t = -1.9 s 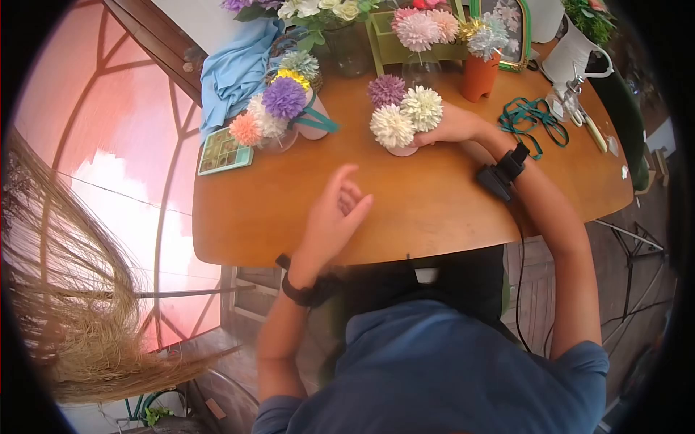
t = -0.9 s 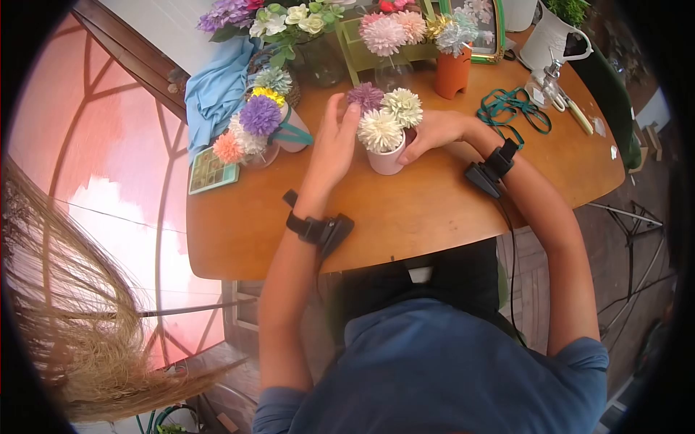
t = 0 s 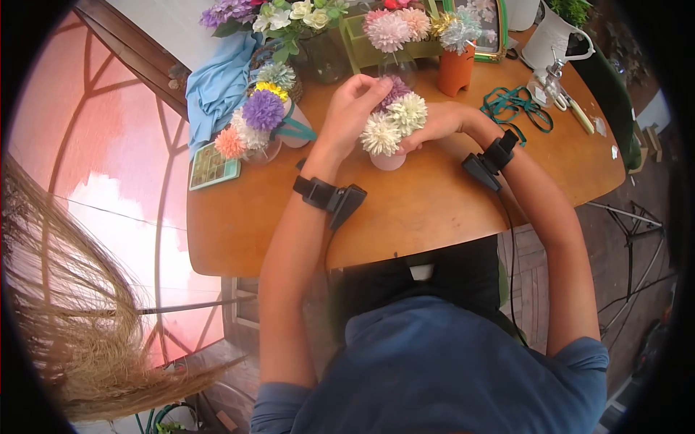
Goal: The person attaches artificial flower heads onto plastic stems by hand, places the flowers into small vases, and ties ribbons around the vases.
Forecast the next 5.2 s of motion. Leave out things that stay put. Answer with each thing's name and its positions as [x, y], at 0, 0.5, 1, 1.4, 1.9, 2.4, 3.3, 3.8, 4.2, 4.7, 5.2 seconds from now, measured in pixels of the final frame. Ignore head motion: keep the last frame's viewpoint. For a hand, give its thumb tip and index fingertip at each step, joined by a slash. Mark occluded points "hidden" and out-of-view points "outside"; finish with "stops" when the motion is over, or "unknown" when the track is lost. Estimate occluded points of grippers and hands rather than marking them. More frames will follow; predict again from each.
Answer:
mauve pompom flower: [393, 90] [373, 113] stops
teal ribbon: [510, 107] [510, 107] [496, 114] [492, 110] [506, 82] [515, 49] [450, 99] [428, 115] [437, 139] [416, 175] [417, 179]
left hand: [382, 82]/[388, 86] [386, 119]/[388, 109] [355, 99]/[370, 87] [336, 93]/[356, 82] [325, 90]/[355, 85] [326, 91]/[358, 89] [371, 114]/[378, 101] [363, 127]/[371, 120] [356, 166]/[353, 176] [405, 217]/[400, 199] [411, 206]/[406, 195]
right hand: [397, 152]/[398, 144] [405, 147]/[397, 139] [496, 101]/[501, 103] [503, 101]/[502, 104] [524, 53]/[521, 57] [552, 19]/[543, 12] [401, 115]/[402, 118] [424, 110]/[427, 119] [466, 146]/[468, 151] [428, 185]/[425, 192] [424, 185]/[423, 184]

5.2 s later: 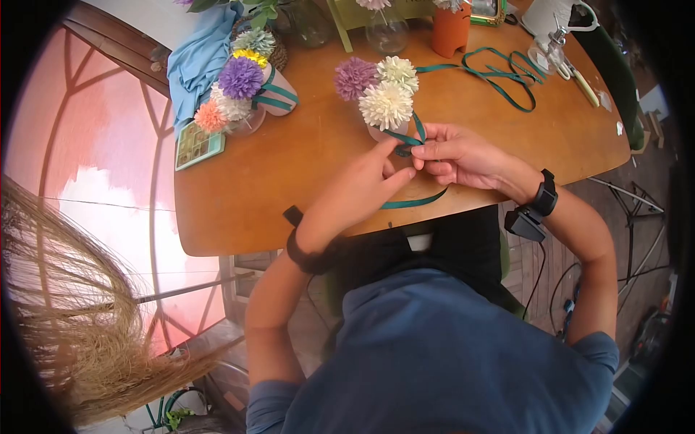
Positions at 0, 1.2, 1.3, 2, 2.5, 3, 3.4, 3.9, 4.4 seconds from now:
teal ribbon: [410, 141] [405, 138] [403, 136] [398, 142] [389, 128] [380, 129] [384, 127] [409, 137] [406, 132]
left hand: [405, 172]/[400, 160] [396, 143]/[407, 142] [393, 142]/[402, 140] [405, 155]/[399, 162] [350, 146]/[334, 170] [324, 145]/[304, 169] [322, 144]/[306, 172] [442, 199]/[425, 200] [412, 152]/[409, 155]
right hand: [419, 148]/[418, 147] [414, 142]/[415, 143] [415, 136]/[413, 140] [411, 137]/[418, 147] [431, 100]/[426, 106] [431, 101]/[428, 104] [426, 124]/[431, 126] [406, 141]/[408, 141] [421, 136]/[418, 135]

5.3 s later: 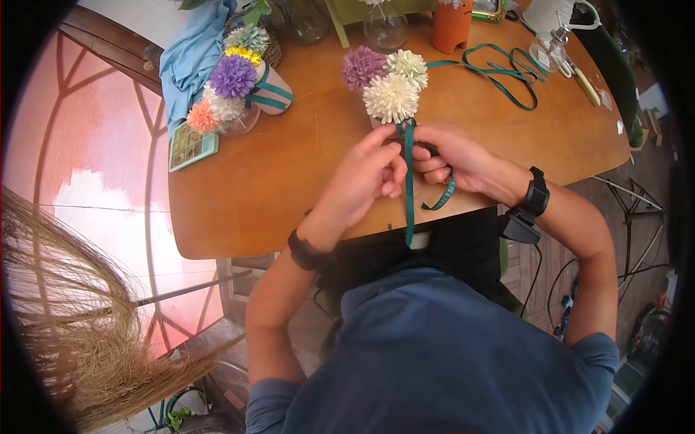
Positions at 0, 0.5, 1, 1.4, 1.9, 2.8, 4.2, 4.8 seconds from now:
small pink cup vase with pompom flowers: [390, 124] [390, 124] [348, 90] [308, 81] stops
mauve pompom flower: [363, 67] [363, 67] [312, 46] [278, 38] stops
teal ribbon: [407, 135] [409, 126] [357, 86] [337, 83] stops
clear glass vase with pink flowers: [384, 26] [384, 26] [384, 26] [384, 26] [381, 21] [417, 102] stops
teal ribbon: [500, 81] [500, 81] [500, 81] [500, 81] [500, 81] [476, 70] [462, 104] [429, 114]
left hand: [394, 139]/[408, 130] [366, 134]/[370, 134] [341, 143]/[333, 122] [353, 153]/[353, 140] [361, 158]/[364, 146] [351, 143]/[355, 131] [354, 116]/[362, 126] [413, 143]/[405, 132]
right hand: [411, 132]/[418, 144] [437, 116]/[433, 117] [346, 100]/[360, 74] [341, 81]/[345, 62] [365, 28]/[386, 9] [491, 78]/[495, 72] [486, 129]/[488, 137] [440, 122]/[441, 118]

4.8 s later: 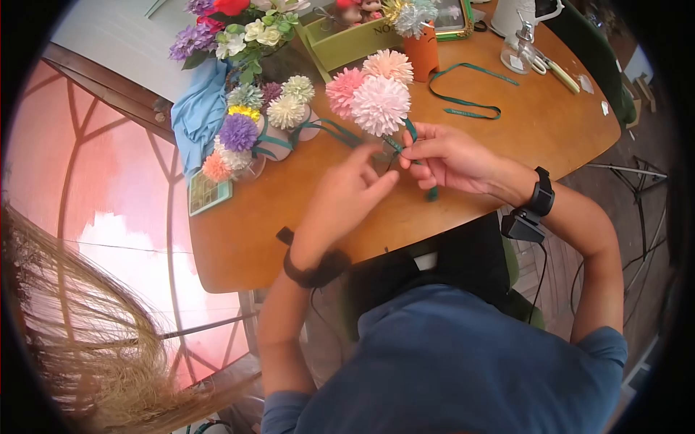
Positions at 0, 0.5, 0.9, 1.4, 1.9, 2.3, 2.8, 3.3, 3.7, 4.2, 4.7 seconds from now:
teal ribbon: [401, 145] [396, 139] [395, 136] [392, 141] [395, 148] [355, 139] [357, 138] [386, 143] [392, 141] [370, 141] [383, 141]
left hand: [389, 173]/[383, 164] [388, 149]/[395, 151] [386, 153]/[391, 140] [397, 154]/[390, 151] [393, 175]/[388, 180] [330, 153]/[329, 161] [347, 157]/[348, 167] [384, 157]/[384, 157] [397, 153]/[404, 162] [392, 156]/[398, 138] [394, 148]/[393, 139]
right hand: [408, 152]/[408, 147] [401, 148]/[403, 147] [405, 135]/[413, 141] [407, 143]/[417, 150] [405, 126]/[409, 130] [415, 93]/[419, 101] [407, 125]/[412, 132] [410, 139]/[408, 136] [405, 141]/[403, 139] [401, 133]/[408, 140] [402, 135]/[406, 150]

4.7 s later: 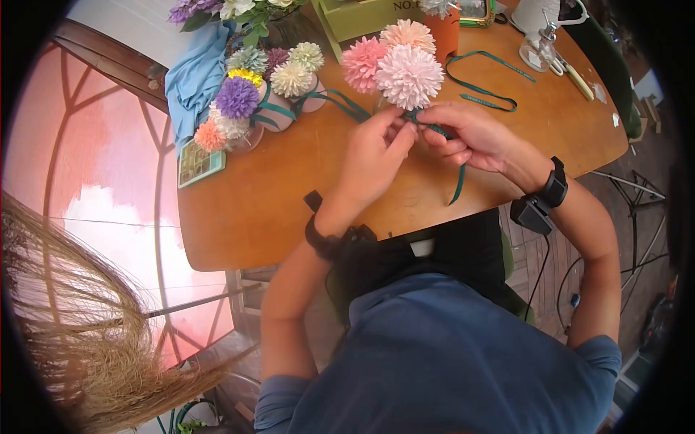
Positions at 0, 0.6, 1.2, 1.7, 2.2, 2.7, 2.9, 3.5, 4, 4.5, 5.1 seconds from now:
clear glass vase with pink flowers: [401, 113] [405, 120] [360, 60] stops
teal ribbon: [413, 116] [384, 106] [399, 52] stops
teal ribbon: [462, 82] [462, 82] [462, 82] [462, 82] [462, 82] [523, 91] [511, 77] [495, 55] [470, 85] [476, 90] [477, 81]
orange vase with gold, silver and blue flowers: [442, 34] [442, 34] [442, 34] [440, 36] [459, 79] [464, 76] stops
left hand: [414, 127]/[412, 118] [381, 115]/[378, 108] [376, 139]/[373, 127] [403, 160]/[402, 153] [426, 146]/[424, 141] [432, 71]/[434, 65] [433, 43]/[436, 31] [415, 66]/[422, 76] [478, 120]/[472, 131] [463, 108]/[460, 100] [465, 89]/[465, 92]
right hand: [423, 114]/[426, 130] [412, 131]/[414, 83] [400, 71]/[408, 46] [430, 39]/[441, 19] [466, 98]/[462, 64] [485, 46]/[486, 52] [462, 36]/[452, 37] [496, 70]/[503, 86] [474, 79]/[464, 90] [479, 95]/[476, 94] [472, 89]/[473, 95]

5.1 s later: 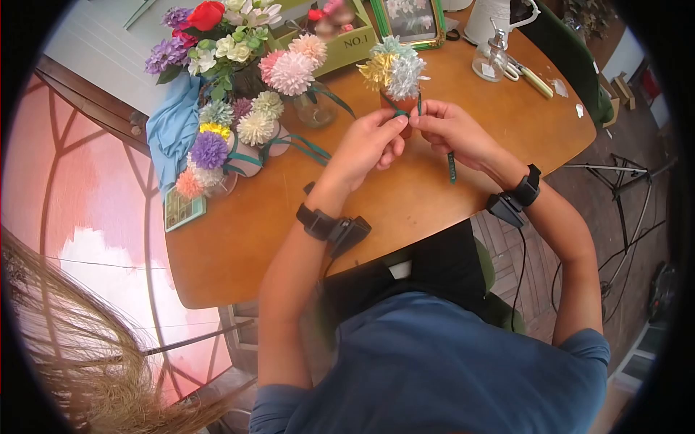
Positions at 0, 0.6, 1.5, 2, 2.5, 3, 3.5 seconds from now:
teal ribbon: [408, 114] [395, 120] [390, 127] [381, 122] [359, 119] [373, 140] [397, 121]
left hand: [405, 120]/[409, 121] [407, 127]/[410, 112] [396, 132]/[395, 132] [366, 124]/[366, 136] [344, 114]/[349, 127] [414, 150]/[410, 145] [406, 127]/[408, 130]
right hand: [413, 118]/[416, 123] [414, 115]/[421, 125] [415, 115]/[415, 125] [428, 91]/[428, 100] [426, 94]/[424, 101] [407, 111]/[409, 117] [419, 116]/[418, 114]

